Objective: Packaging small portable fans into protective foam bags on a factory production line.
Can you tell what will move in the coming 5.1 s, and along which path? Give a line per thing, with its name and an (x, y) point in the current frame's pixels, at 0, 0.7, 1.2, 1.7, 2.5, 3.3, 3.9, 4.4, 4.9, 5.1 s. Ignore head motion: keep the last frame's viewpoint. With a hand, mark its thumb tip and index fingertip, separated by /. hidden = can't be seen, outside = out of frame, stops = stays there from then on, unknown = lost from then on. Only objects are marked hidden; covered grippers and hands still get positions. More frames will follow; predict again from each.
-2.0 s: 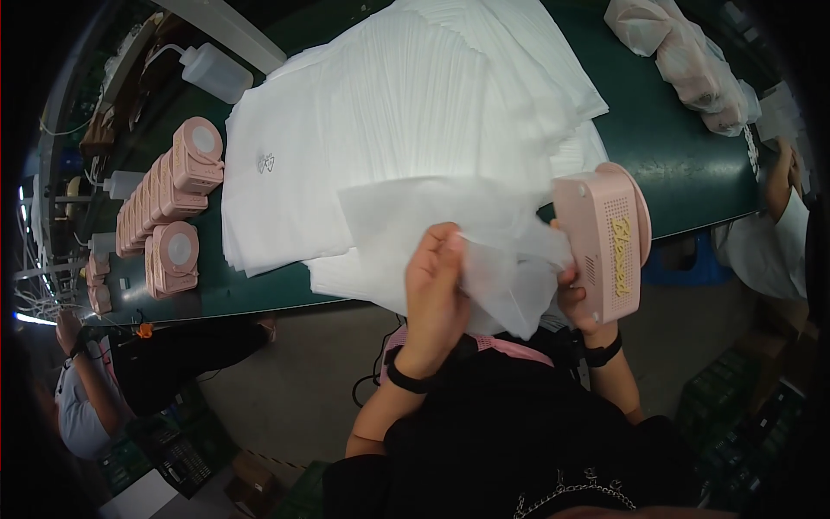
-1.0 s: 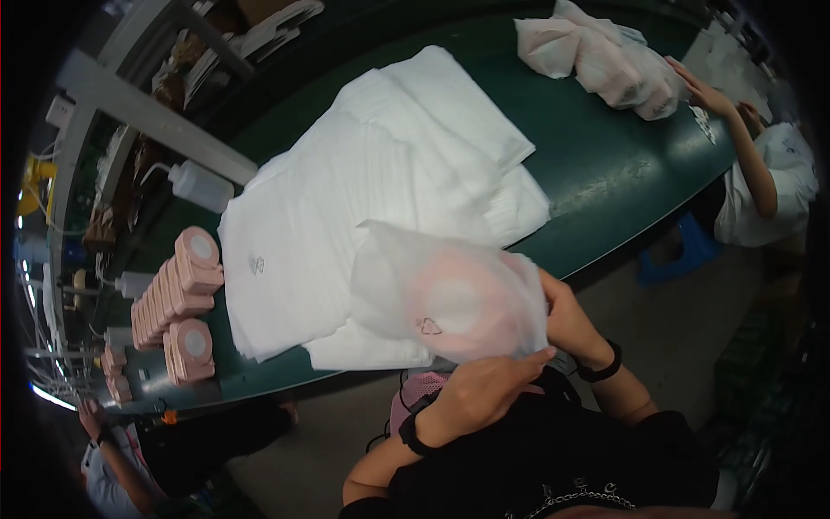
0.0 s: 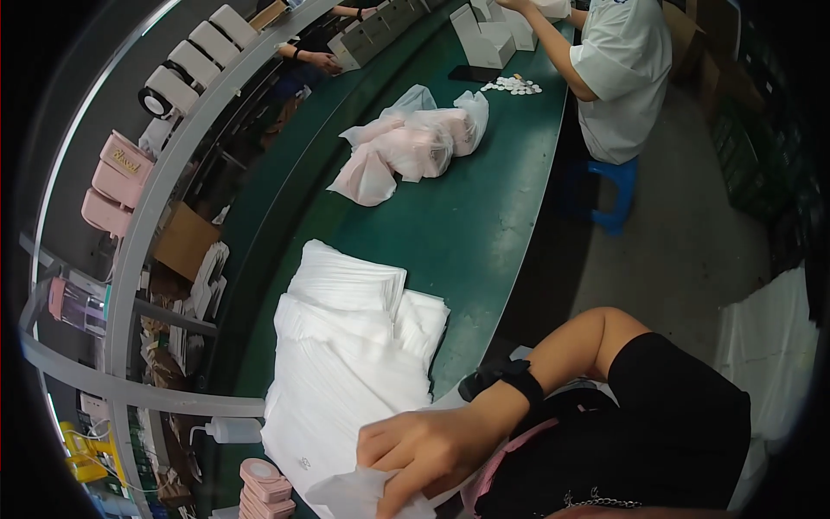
pink portable fan: (421, 465) (464, 437) (455, 265) (412, 167) (390, 195) stops
white foam bag: (370, 497) (467, 436) (454, 265) (413, 166) (391, 193) stops
pink portable fan: outside outside outside outside outside outside (312, 517) (299, 487) (382, 429) (386, 420)
pink portable fan: outside outside outside outside outside outside outside (287, 488) stops
stack of white foam bags: (350, 363) (350, 363) (350, 363) (350, 363) (359, 393) (354, 380) stops
left hand: (351, 436)/(340, 427) (439, 449)/(411, 428) (428, 506)/(427, 494) (405, 483)/(398, 485) (344, 470)/(305, 464) (283, 486)/(274, 492) outside/(292, 511) (333, 497)/(297, 487) (379, 452)/(395, 415) (389, 442)/(395, 413)
right hand: (401, 496)/(387, 505) (465, 400)/(455, 411) (435, 247)/(431, 225) (394, 176)/(376, 159) (502, 402)/(456, 389) unknown

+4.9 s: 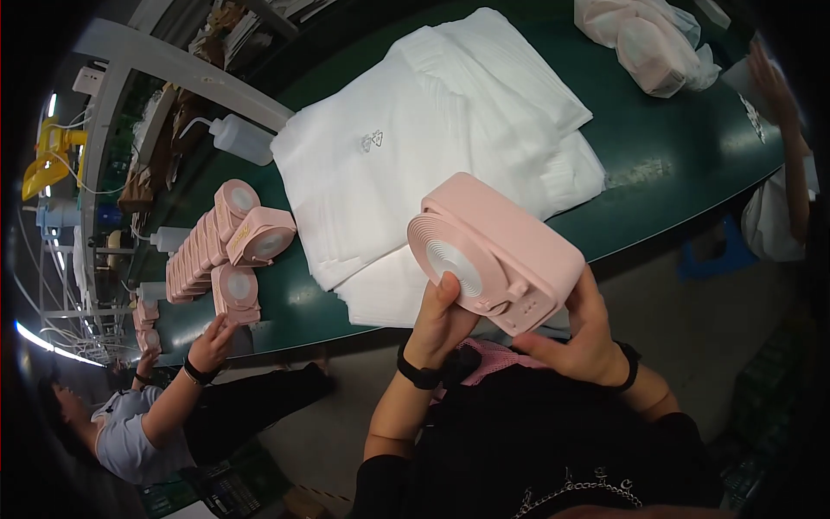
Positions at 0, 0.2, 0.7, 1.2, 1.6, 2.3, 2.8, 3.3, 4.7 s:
pink portable fan: (495, 254) (509, 247) (679, 179) (748, 250) (562, 220) (553, 314) (571, 319) (541, 286) (554, 336)
white foam bag: hidden hidden (356, 189) (345, 197) (390, 235) (438, 243) (412, 274) (426, 269) (609, 344)
left hand: (443, 272)/(474, 238) (469, 271)/(481, 236) (476, 317)/(472, 267) (414, 214)/(406, 208) (519, 248)/(526, 247) (506, 270)/(512, 265) (451, 259)/(460, 253) (526, 302)/(528, 295) (524, 282)/(552, 288)
right hand: (515, 358)/(542, 250) (537, 324)/(554, 241) (697, 258)/(695, 209) (747, 273)/(708, 199) (616, 258)/(575, 219) (616, 318)/(567, 270) (627, 303)/(585, 267) (584, 312)/(577, 256) (607, 343)/(602, 306)

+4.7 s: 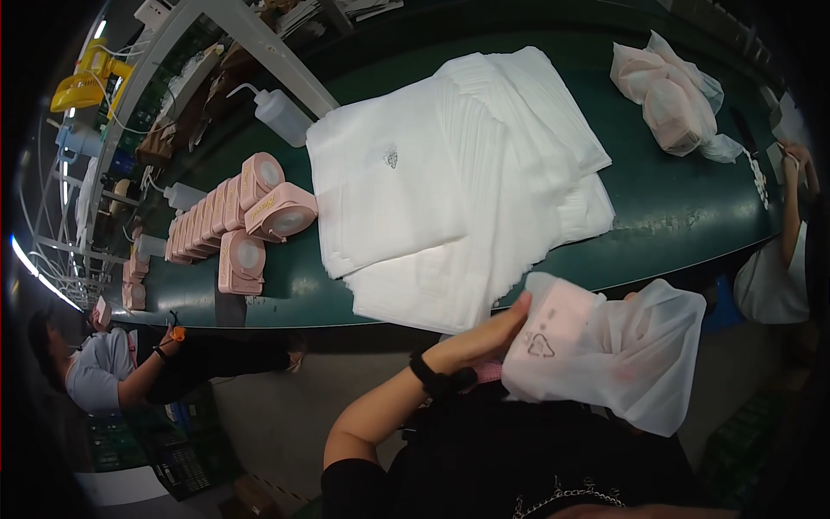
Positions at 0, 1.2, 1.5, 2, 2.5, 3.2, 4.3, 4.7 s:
pink portable fan: (555, 340) (640, 137) (640, 117) stops
white foam bag: (603, 350) (640, 137) (640, 117) stops
pink portable fan: (281, 213) (283, 216) (319, 234) (511, 258) (557, 223) (549, 264) (520, 298) (507, 279)
white foam bag: hidden hidden hidden (393, 191) (402, 205) (425, 237) (439, 232) (445, 256)
left hand: (527, 298)/(550, 310) (298, 205)/(283, 175) (313, 258)/(287, 227) (447, 277)/(439, 246) (438, 276)/(422, 242) (495, 270)/(494, 262) (481, 280)/(482, 265) (534, 327)/(540, 315)
right hand: (598, 357)/(598, 321) (653, 149)/(658, 122) (631, 182)/(640, 148) (570, 294)/(557, 222) (613, 242)/(549, 231) (593, 298)/(569, 250) (556, 329)/(552, 260) (562, 309)/(556, 253)

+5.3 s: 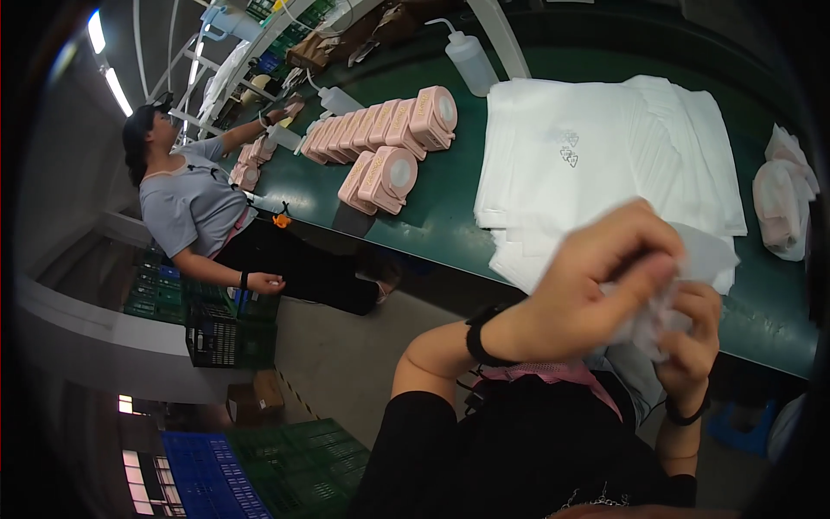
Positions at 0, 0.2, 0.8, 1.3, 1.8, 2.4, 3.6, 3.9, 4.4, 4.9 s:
pink portable fan: (655, 305) (660, 311) (673, 323) (627, 297) (772, 208) hidden (809, 219) stops
white foam bag: (661, 298) (652, 390) (684, 344) (636, 289) (772, 201) hidden hidden hidden hidden hidden
pink portable fan: (390, 179) (390, 179) (390, 179) (390, 179) (390, 179) (438, 177) (663, 291) (710, 290) (691, 280) (667, 274)
white foam bag: hidden hidden hidden hidden hidden hidden (587, 172) (581, 179) (573, 188) (611, 236)
left hand: (656, 252)/(664, 247) (695, 350)/(713, 338) (623, 310)/(643, 308) (619, 290)/(623, 253) (460, 158)/(438, 134) (425, 193)/(422, 158) (581, 211)/(626, 220) (565, 225)/(561, 205) (582, 260)/(581, 242) (645, 287)/(646, 284)
right hand: (647, 345)/(656, 311) (671, 349)/(685, 316) (724, 337)/(709, 306) (656, 321)/(636, 296) (773, 223)/(786, 205) unknown

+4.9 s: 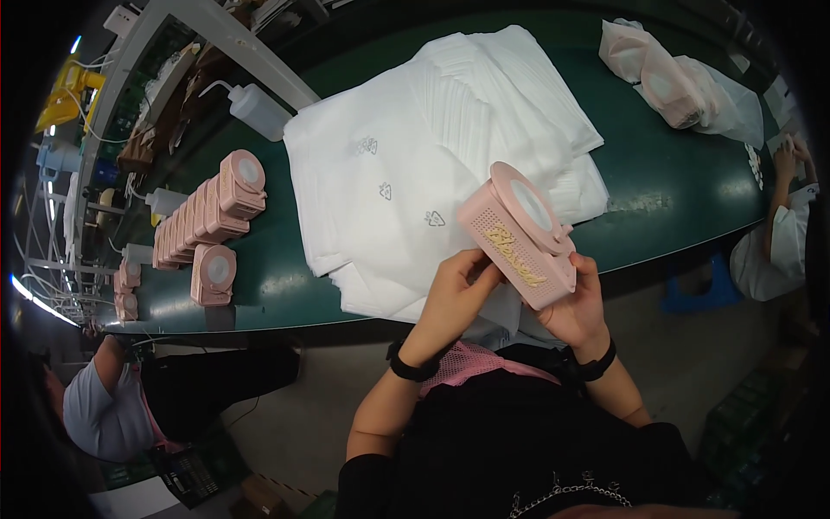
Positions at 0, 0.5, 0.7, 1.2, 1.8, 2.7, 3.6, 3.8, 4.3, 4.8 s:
pink portable fan: (517, 236) (571, 251) (546, 303) (517, 244) (509, 284) (489, 356) (658, 87) (660, 94) stops
white foam bag: (434, 234) (444, 245) (443, 241) (501, 245) (511, 217) (503, 361) (656, 85) (659, 92) stops
pink portable fan: (214, 274) (214, 274) (214, 274) (214, 274) (214, 274) (214, 274) (214, 274) (214, 274) (239, 271) (442, 273)
left hand: (499, 262)/(501, 256) (402, 218)/(416, 216) (459, 225)/(462, 225) (565, 357)/(578, 351) (479, 227)/(480, 214) (477, 369)/(507, 312) (353, 191)/(337, 165) (218, 214)/(202, 207) (245, 297)/(211, 280) (386, 266)/(386, 234)
right hand: (578, 252)/(531, 235) (623, 269)/(586, 237) (604, 282)/(556, 264) (564, 275)/(556, 246) (503, 258)/(521, 238) (518, 290)/(504, 285) (667, 94)/(680, 76) (679, 114)/(692, 93) (576, 210)/(568, 168) (495, 328)/(488, 232)

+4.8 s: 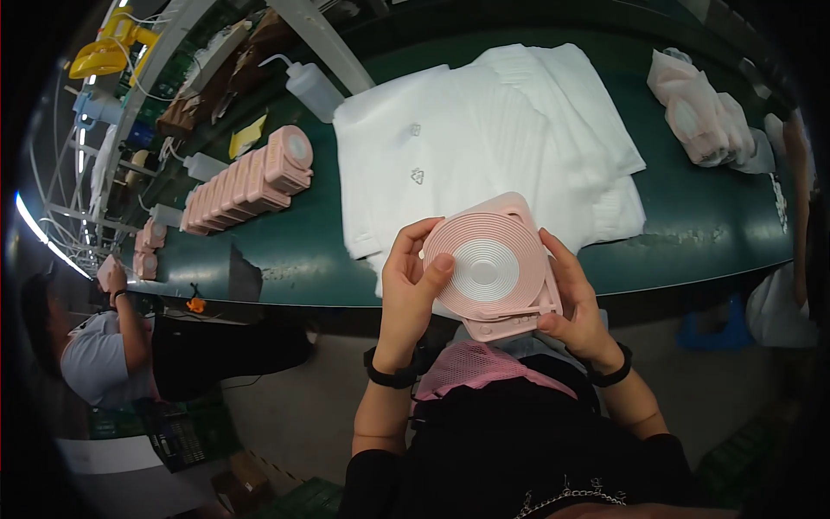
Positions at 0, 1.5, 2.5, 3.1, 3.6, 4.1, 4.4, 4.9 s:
pink portable fan: (493, 266) (627, 247) (564, 311) (552, 247) (517, 268) (548, 333) (579, 344) (562, 299)
white foam bag: (415, 188) (434, 194) (465, 253) (521, 216) (474, 238) (531, 298) (580, 308) (564, 308)
left hand: (440, 251)/(440, 222) (494, 241)/(490, 236) (515, 250)/(520, 249) (555, 303)/(558, 294) (464, 218)/(474, 222) (529, 241)/(533, 237) (496, 215)/(505, 194) (502, 273)/(525, 259)
right hand: (538, 325)/(539, 234) (627, 265)/(607, 246) (618, 277)/(578, 280) (591, 280)/(588, 237) (524, 311)/(528, 244) (538, 335)/(557, 337) (584, 316)/(610, 314) (650, 361)/(672, 341)

